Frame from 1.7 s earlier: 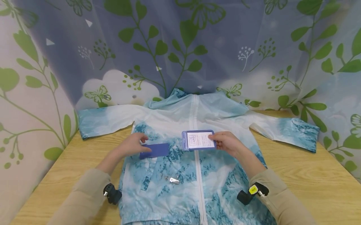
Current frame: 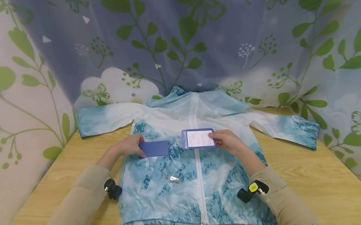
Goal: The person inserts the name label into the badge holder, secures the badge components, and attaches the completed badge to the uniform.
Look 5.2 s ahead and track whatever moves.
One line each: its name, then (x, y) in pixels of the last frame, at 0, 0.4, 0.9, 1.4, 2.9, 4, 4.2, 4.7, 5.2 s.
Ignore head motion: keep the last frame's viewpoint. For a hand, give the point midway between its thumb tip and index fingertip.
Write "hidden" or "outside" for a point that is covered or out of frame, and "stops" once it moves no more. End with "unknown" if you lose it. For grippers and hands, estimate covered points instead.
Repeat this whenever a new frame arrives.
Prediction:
blue badge back cover: (154, 149) (154, 148) (152, 145) (151, 134) (172, 140) stops
left hand: (147, 147) (146, 143) (143, 141) (142, 133) (162, 135) stops

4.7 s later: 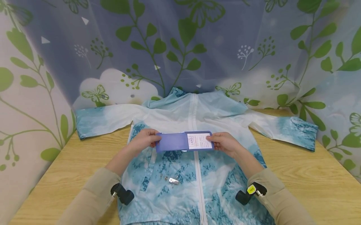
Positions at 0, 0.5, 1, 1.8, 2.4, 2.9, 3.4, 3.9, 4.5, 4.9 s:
blue badge holder with name label: (197, 141) (197, 141) (196, 141) (195, 142) (194, 142) (193, 143) (192, 143) (191, 144) stops
blue badge back cover: (172, 142) (173, 142) (173, 142) (177, 143) (178, 143) (180, 144) stops
left hand: (162, 138) (162, 138) (163, 138) (166, 139) (168, 139) (169, 139) stops
right hand: (205, 138) (204, 137) (203, 138) (201, 138) (200, 138) (199, 139) (198, 140) stops

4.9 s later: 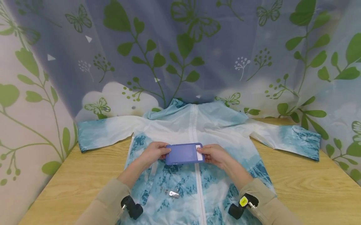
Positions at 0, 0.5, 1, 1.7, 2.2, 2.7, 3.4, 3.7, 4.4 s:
blue badge holder with name label: (190, 153) (190, 150) (189, 149) (188, 150) (188, 149) (187, 150) (185, 150) stops
left hand: (172, 148) (169, 148) (169, 146) (168, 144) (167, 143) stops

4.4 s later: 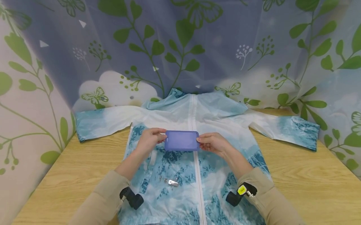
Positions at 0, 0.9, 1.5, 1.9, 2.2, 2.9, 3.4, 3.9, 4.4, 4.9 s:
blue badge holder with name label: (182, 141) (185, 137) (184, 138) (184, 138) (183, 137) (183, 142) (187, 142) (191, 140) stops
blue badge back cover: (182, 141) (185, 137) (184, 138) (184, 138) (183, 137) (183, 142) (187, 142) (191, 140) stops
left hand: (168, 133) (170, 134) (170, 135) (169, 134) (169, 134) (170, 136) (170, 140) (169, 155) (175, 173) (175, 179)
right hand: (196, 138) (199, 134) (197, 136) (196, 135) (196, 135) (194, 138) (198, 137) (203, 136) stops

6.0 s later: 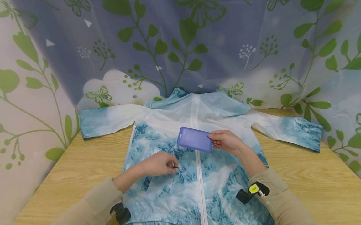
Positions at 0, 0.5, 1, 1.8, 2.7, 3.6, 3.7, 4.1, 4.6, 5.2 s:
metal badge clip: (175, 167) (169, 152) (166, 144) (164, 135) (165, 131) (167, 131) (167, 131) (168, 131) (169, 131) (163, 132)
left hand: (177, 167) (174, 153) (169, 144) (167, 135) (167, 130) (167, 128) (167, 128) (168, 129) (169, 128) (172, 130)

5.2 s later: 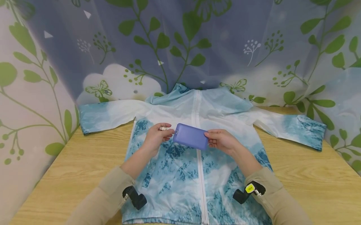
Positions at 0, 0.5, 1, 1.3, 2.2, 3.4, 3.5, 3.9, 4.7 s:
blue badge holder with name label: (191, 137) (190, 138) (187, 140) (188, 144) (189, 149) stops
blue badge back cover: (191, 137) (190, 138) (187, 140) (188, 144) (189, 149) stops
metal badge clip: (165, 129) (164, 126) (168, 122) (174, 124) (184, 123) (188, 122) (188, 122) (189, 121) (187, 119)
left hand: (174, 127) (173, 124) (175, 122) (181, 125) (186, 125) (188, 125) (189, 126) (190, 124) (188, 121)
right hand: (203, 134) (200, 137) (199, 144) (195, 145) (187, 133) (189, 132) (190, 132) (189, 131) (187, 128)

